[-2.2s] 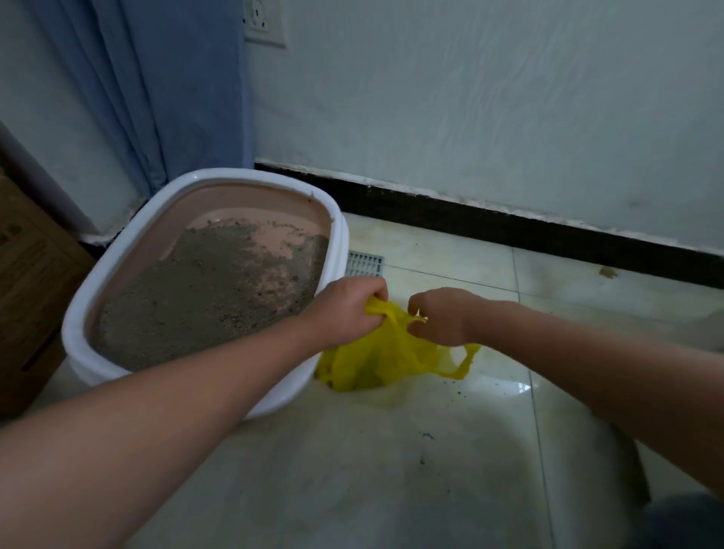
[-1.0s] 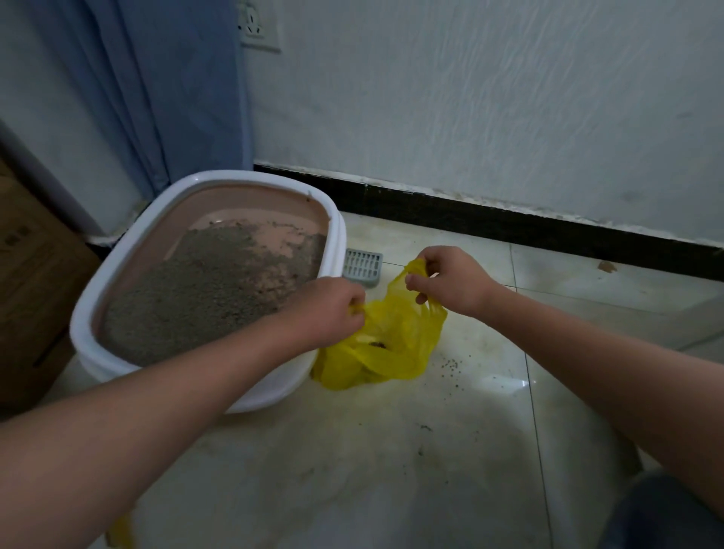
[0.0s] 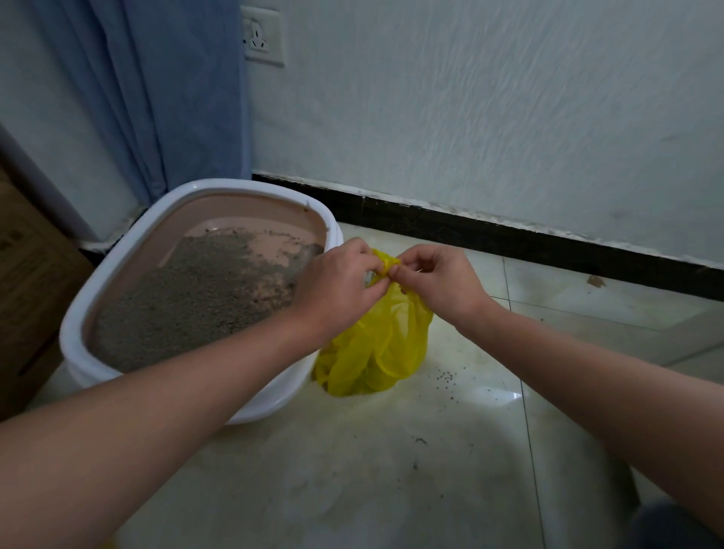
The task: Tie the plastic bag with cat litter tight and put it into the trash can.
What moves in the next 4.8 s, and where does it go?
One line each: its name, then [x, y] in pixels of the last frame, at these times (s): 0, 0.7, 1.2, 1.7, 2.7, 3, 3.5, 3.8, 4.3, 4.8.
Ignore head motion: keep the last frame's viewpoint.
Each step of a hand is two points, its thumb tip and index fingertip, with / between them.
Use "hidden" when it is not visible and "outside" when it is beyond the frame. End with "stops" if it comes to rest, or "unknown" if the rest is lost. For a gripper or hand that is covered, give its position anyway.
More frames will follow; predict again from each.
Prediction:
yellow plastic bag: [376, 342] [365, 328] [375, 335] [393, 342] [389, 342] [382, 350] [367, 338] [373, 346] [369, 347] [381, 346]
left hand: [390, 275]/[382, 270] [331, 243]/[342, 264] [378, 290]/[371, 301] [383, 304]/[382, 294] [389, 305]/[387, 304] [372, 304]/[364, 310] [319, 313]/[306, 314] [351, 326]/[340, 315] [351, 322]/[332, 331] [324, 325]/[306, 335]
right hand: [391, 269]/[391, 270] [424, 242]/[417, 250] [381, 281]/[376, 280] [406, 272]/[407, 280] [390, 284]/[391, 295] [395, 304]/[389, 305] [426, 301]/[419, 299] [412, 321]/[409, 307] [407, 316]/[413, 318] [440, 314]/[445, 319]

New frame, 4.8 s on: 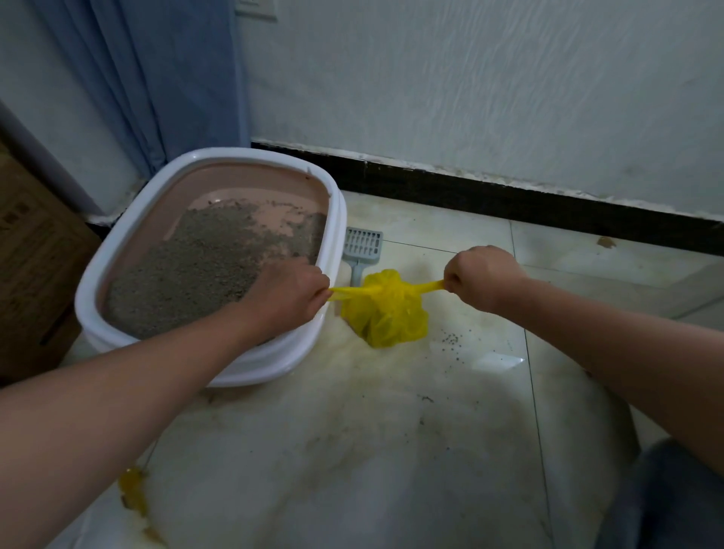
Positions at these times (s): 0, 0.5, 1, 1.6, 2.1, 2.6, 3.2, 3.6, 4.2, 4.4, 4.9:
yellow plastic bag: [386, 308] [394, 317] [390, 315] [409, 328] [428, 294] hidden hidden hidden hidden hidden hidden
left hand: [329, 289]/[311, 299] [372, 304]/[352, 299] [339, 306]/[327, 310] [390, 324]/[405, 289] [407, 289]/[405, 278] unknown
right hand: [444, 275]/[449, 280] [419, 296]/[425, 298] [425, 285]/[429, 290] [425, 287]/[419, 269] [470, 260]/[475, 238] unknown

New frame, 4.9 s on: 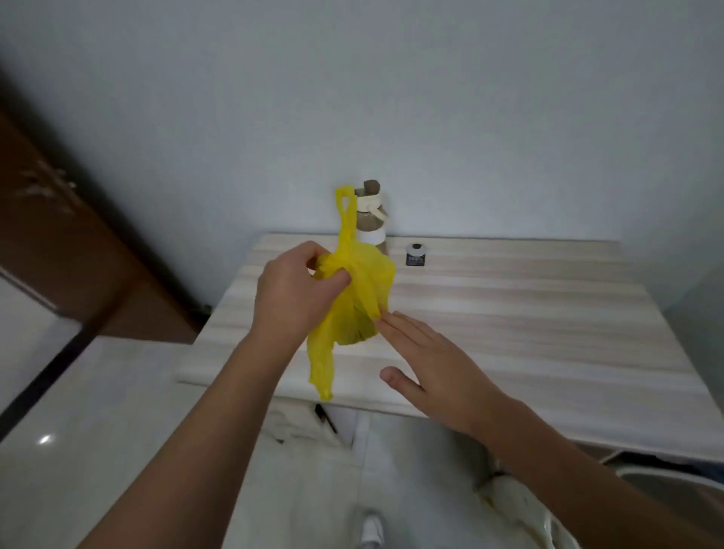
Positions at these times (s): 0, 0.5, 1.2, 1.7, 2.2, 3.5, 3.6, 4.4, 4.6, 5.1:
yellow plastic bag: [355, 292] [154, 374] outside outside outside outside outside outside outside [75, 273]
left hand: [343, 269]/[334, 267] [130, 358]/[118, 359] outside outside outside outside outside outside outside [70, 274]/[75, 270]
right hand: [382, 365]/[376, 313] [214, 431]/[200, 375] outside outside outside outside outside outside/[21, 293] outside/[36, 295] [73, 298]/[100, 298]

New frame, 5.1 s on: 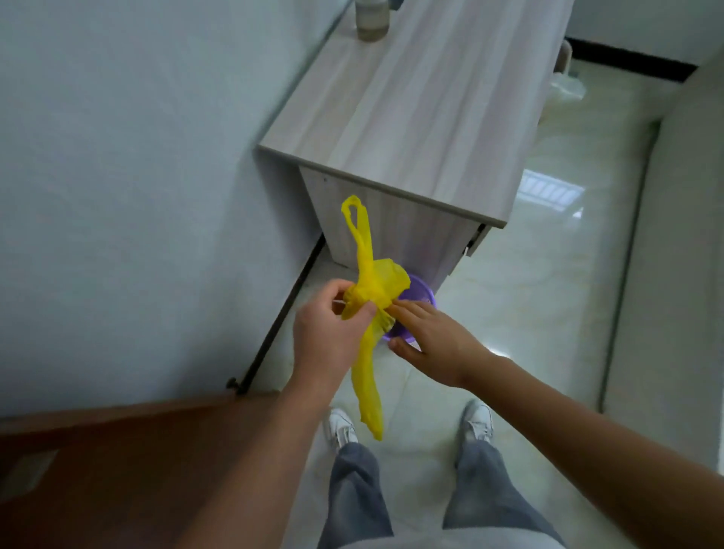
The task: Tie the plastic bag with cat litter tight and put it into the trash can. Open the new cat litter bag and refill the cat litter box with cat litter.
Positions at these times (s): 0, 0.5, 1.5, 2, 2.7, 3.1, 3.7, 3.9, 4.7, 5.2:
yellow plastic bag: [372, 294] [365, 313] [403, 308] [401, 310] stops
left hand: [373, 303]/[361, 297] [366, 312]/[359, 310] [402, 308]/[398, 305] [397, 304]/[395, 305] [398, 295]/[387, 300] [401, 259]/[391, 261] [462, 231]/[442, 212] [474, 199]/[452, 191] outside outside
right hand: [388, 337]/[385, 303] [375, 341]/[377, 316] [406, 324]/[407, 317] [404, 321]/[404, 311] [415, 301]/[417, 301] [431, 262]/[435, 260] [516, 235]/[531, 197] [552, 225]/[577, 183] outside outside

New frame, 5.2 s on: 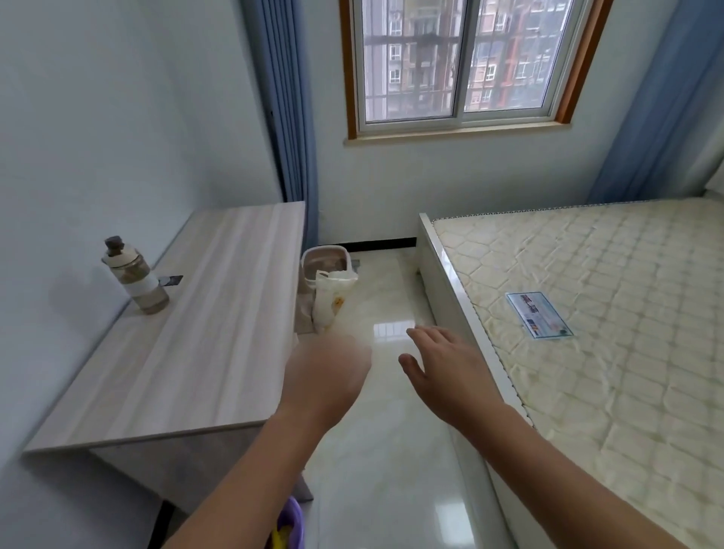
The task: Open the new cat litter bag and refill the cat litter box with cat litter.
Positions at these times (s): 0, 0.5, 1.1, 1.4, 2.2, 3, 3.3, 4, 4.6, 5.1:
left hand: [364, 344]/[349, 350] [369, 280]/[360, 288] [373, 235]/[363, 244] [373, 208]/[365, 218] [361, 177]/[356, 186] [343, 172]/[339, 181] [339, 179]/[335, 186] [343, 225]/[340, 233] [336, 257]/[332, 264] [327, 258]/[322, 264]
right hand: [403, 352]/[409, 329] [392, 279]/[400, 268] [389, 238]/[394, 233] [383, 209]/[386, 206] [373, 181]/[376, 182] [355, 173]/[354, 175] [347, 178]/[346, 180] [345, 225]/[344, 228] [339, 255]/[338, 256] [328, 257]/[327, 257]

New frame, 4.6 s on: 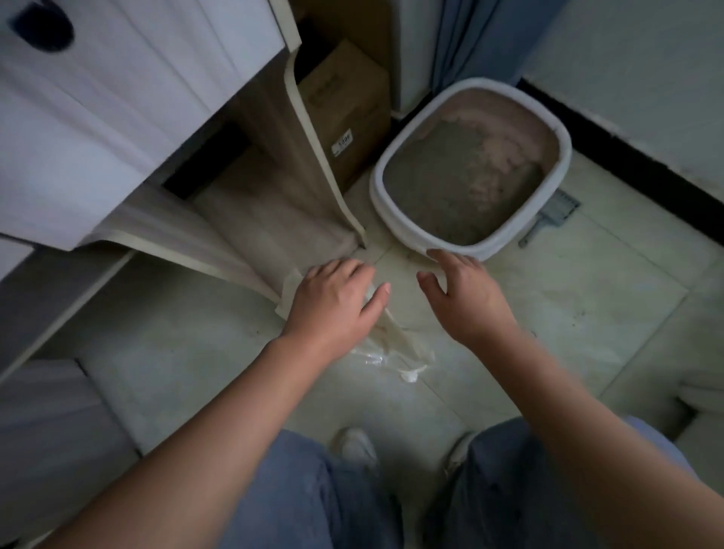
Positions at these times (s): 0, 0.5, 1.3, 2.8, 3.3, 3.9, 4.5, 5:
white cat litter bag: [385, 340] [385, 340] [385, 340] [393, 280] [391, 280] [395, 285] [378, 284] [401, 278]
left hand: [382, 284]/[363, 284] [389, 230]/[377, 223] [356, 243]/[346, 240] [360, 197]/[359, 223] [411, 212]/[412, 194] [409, 222]/[405, 224] [394, 239]/[400, 214] [406, 203]/[399, 213]
right hand: [422, 270]/[431, 253] [413, 214]/[423, 204] [347, 316]/[357, 275] [444, 253]/[471, 264] [449, 219]/[459, 240] [411, 232]/[422, 239] [401, 219]/[420, 239] [440, 231]/[447, 250]

